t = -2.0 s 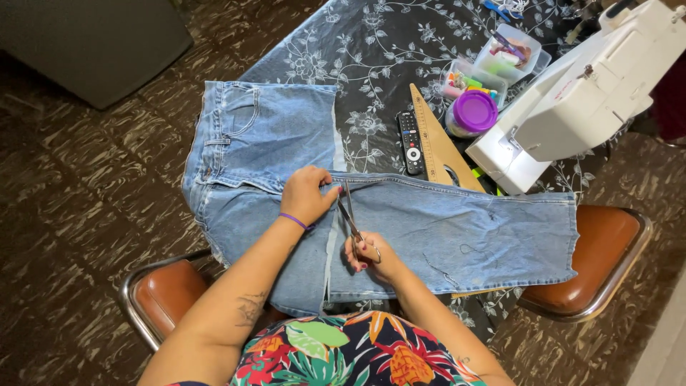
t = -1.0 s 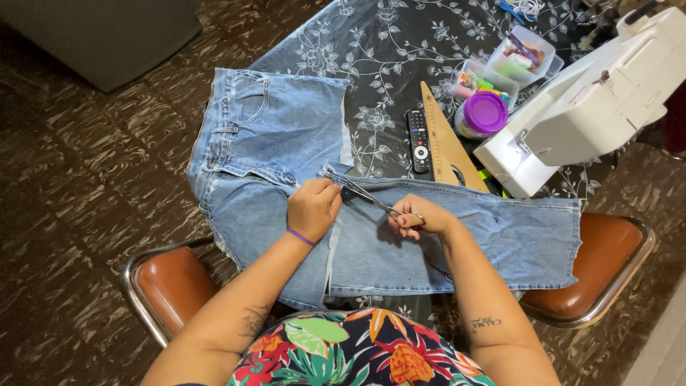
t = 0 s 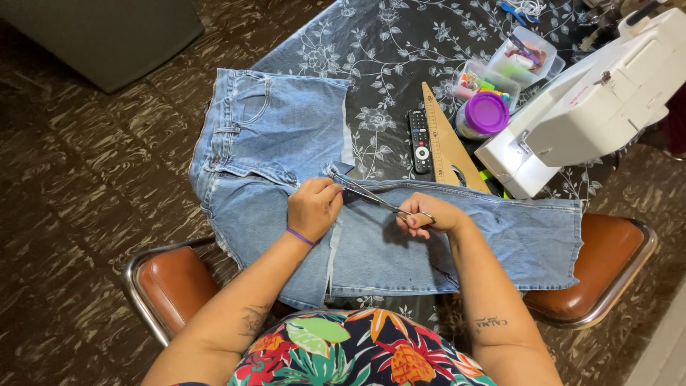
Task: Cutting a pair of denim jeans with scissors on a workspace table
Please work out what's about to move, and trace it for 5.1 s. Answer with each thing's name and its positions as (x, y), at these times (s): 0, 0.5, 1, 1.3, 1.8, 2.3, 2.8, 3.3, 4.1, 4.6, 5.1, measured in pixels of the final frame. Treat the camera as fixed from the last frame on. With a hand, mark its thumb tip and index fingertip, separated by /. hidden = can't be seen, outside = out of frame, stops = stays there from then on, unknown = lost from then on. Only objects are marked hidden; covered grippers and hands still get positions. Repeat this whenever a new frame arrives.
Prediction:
metal scissors: (386, 205) (370, 199) (373, 200) (375, 201) (375, 207) (390, 251) (401, 270) (409, 286) (553, 295) (622, 271) outside
blue denim jeans: (279, 177) (280, 177) (281, 177) (282, 177) (282, 177) (277, 181) (272, 183) (269, 179) (269, 186) (286, 197) (286, 192)
denim leg piece: (461, 238) (461, 238) (461, 238) (461, 238) (461, 238) (461, 245) (455, 246) (439, 268) (437, 255) (465, 259) (556, 252)
left hand: (337, 189)/(340, 190) (338, 190)/(341, 192) (338, 193)/(339, 193) (337, 192)/(339, 193) (335, 191)/(338, 192) (339, 191)/(349, 172) (329, 152)/(333, 153) (344, 216)/(346, 198) (326, 257)/(313, 249) (330, 278)/(323, 262) (359, 205)/(368, 187)
right hand: (407, 224)/(406, 232) (386, 216)/(386, 225) (387, 221)/(387, 219) (386, 225)/(387, 219) (388, 235)/(388, 227) (370, 284)/(389, 266) (386, 291)/(393, 288) (388, 316)/(401, 301) (515, 296)/(530, 304) (578, 278)/(600, 280) outside

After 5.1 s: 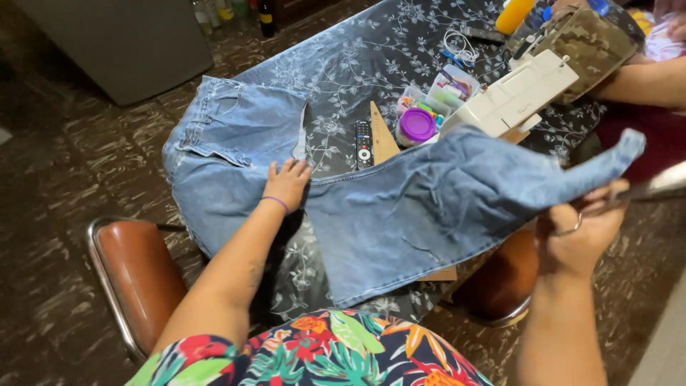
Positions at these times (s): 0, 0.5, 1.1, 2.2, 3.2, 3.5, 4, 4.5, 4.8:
metal scissors: (627, 197) (406, 18) (327, 179) (327, 182) (306, 228) (302, 226) (302, 228) (299, 227) (295, 227)
blue denim jeans: (236, 161) (235, 168) (234, 160) (246, 176) (244, 166) (242, 167) (243, 168) (247, 173) (247, 174)
denim leg piece: (439, 209) (365, 143) (341, 142) (346, 153) stops
left hand: (299, 182)/(310, 168) (293, 206)/(284, 203) (291, 194)/(294, 187) (309, 213)/(310, 204) (330, 190)/(330, 188) (332, 191)/(332, 194) (307, 203)/(297, 202) (303, 205)/(305, 203) (303, 206)/(306, 204)
right hand: (554, 199)/(593, 205) (392, 37)/(403, 21) (314, 206)/(329, 197) (318, 200)/(325, 195) (288, 239)/(296, 246) (292, 216)/(289, 235) (297, 224)/(290, 239) (287, 227)/(287, 242) (279, 223)/(283, 236)

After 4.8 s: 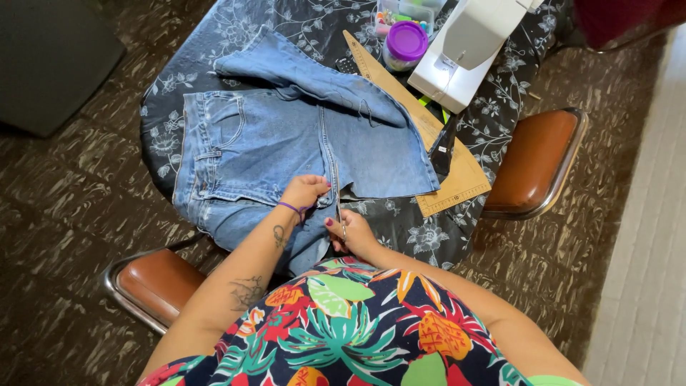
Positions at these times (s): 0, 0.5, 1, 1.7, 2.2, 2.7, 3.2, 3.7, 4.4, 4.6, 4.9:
left hand: (328, 188)/(329, 184) (330, 186)/(330, 183) (329, 187)/(328, 185) (329, 185)/(329, 184) (329, 188)/(329, 186) (329, 193)/(330, 191) (328, 195)/(328, 193) (329, 197)/(329, 196) stops
right hand: (323, 217)/(330, 227) (329, 212)/(333, 229) (326, 219)/(336, 228) (324, 220)/(334, 230) (325, 223)/(335, 229) (323, 227)/(342, 228) (320, 231)/(343, 230) (324, 231)/(345, 231) (326, 210)/(332, 220) (325, 211)/(333, 221) (324, 216)/(334, 224)

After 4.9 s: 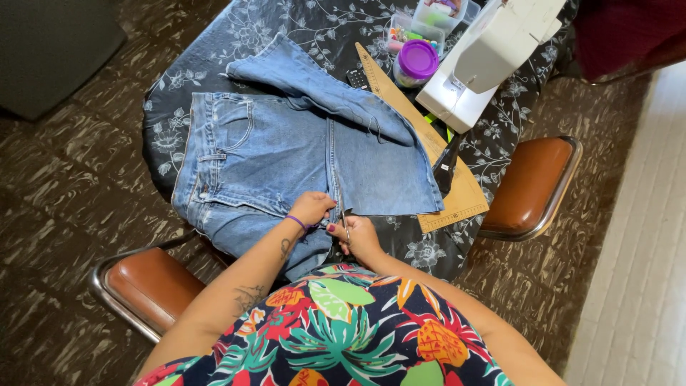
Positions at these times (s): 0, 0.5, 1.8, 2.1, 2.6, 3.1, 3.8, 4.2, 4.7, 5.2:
metal scissors: (344, 220) (344, 222) (338, 158) (322, 159) (303, 155) (304, 152) (333, 123) (366, 134) (437, 193) (473, 117)
left hand: (335, 202)/(332, 208) (335, 204)/(332, 209) (325, 190)/(319, 176) (323, 190)/(313, 191) (317, 193)/(312, 197) (317, 196)/(312, 198) (340, 185)/(346, 177) (330, 186)/(337, 163) (387, 177)/(387, 178) (314, 136)/(317, 133)
right hand: (328, 225)/(337, 233) (327, 229)/(338, 236) (334, 185)/(342, 175) (328, 182)/(334, 171) (316, 177)/(323, 165) (315, 176)/(323, 164) (345, 149)/(346, 135) (358, 178)/(373, 143) (421, 216)/(440, 206) (454, 143)/(466, 135)

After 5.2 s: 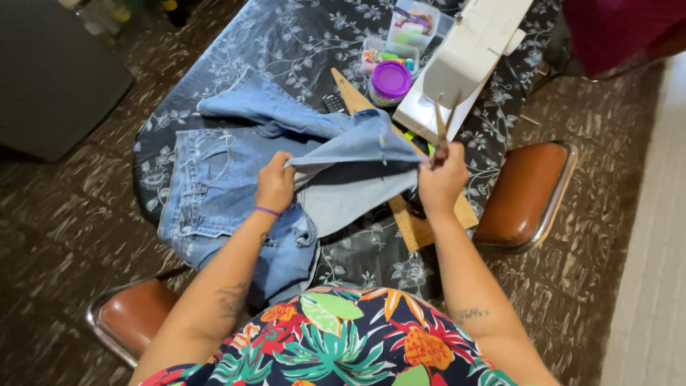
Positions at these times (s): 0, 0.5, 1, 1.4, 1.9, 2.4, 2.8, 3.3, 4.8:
metal scissors: (442, 136) (371, 174) (312, 260) (300, 255) (299, 243) (295, 236) (303, 236) stops
denim leg piece: (338, 155) (318, 172) (323, 168) (318, 166) (316, 163) stops
left hand: (290, 166)/(293, 162) (267, 195)/(257, 193) (299, 202)/(281, 173) (289, 210)/(269, 175) (292, 216)/(265, 180) (293, 218)/(264, 184) (295, 217)/(267, 182) (292, 214)/(268, 184) (286, 218)/(267, 190)
right hand: (427, 162)/(437, 155) (364, 207)/(381, 188) (304, 256)/(306, 271) (291, 252)/(295, 266) (290, 240)/(293, 255) (288, 223)/(289, 243) (293, 225)/(295, 249) (292, 228)/(296, 250) (294, 220)/(298, 240)

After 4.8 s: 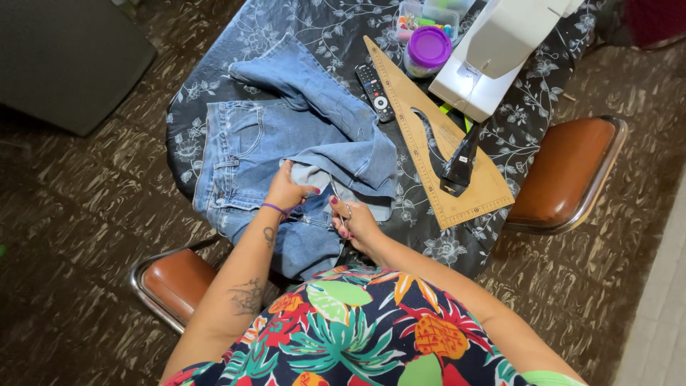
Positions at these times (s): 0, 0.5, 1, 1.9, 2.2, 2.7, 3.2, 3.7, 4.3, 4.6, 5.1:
metal scissors: (338, 206) (340, 209) (343, 201) (335, 198) (337, 201) (346, 210) (411, 175) (404, 184) hidden hidden hidden
denim leg piece: (345, 136) (347, 139) (344, 137) (345, 136) (345, 137) (343, 137) (344, 143) (352, 140) (387, 152) (389, 154) (394, 171)
left hand: (320, 191)/(300, 163) (319, 191)/(299, 162) (311, 191)/(292, 160) (314, 192)/(293, 157) (312, 188)/(294, 151) (302, 197)/(286, 156) (314, 171)/(323, 154) (339, 162)/(335, 164) (404, 228)/(405, 223) (404, 244)/(404, 246) (398, 149)/(383, 125)
right hand: (330, 193)/(333, 214) (329, 200)/(335, 217) (339, 191)/(340, 212) (326, 186)/(330, 208) (324, 193)/(332, 211) (341, 211)/(350, 221) (389, 201)/(412, 186) (406, 200)/(402, 196) (355, 197)/(346, 183) (354, 186)/(343, 173) (396, 227)/(385, 217)

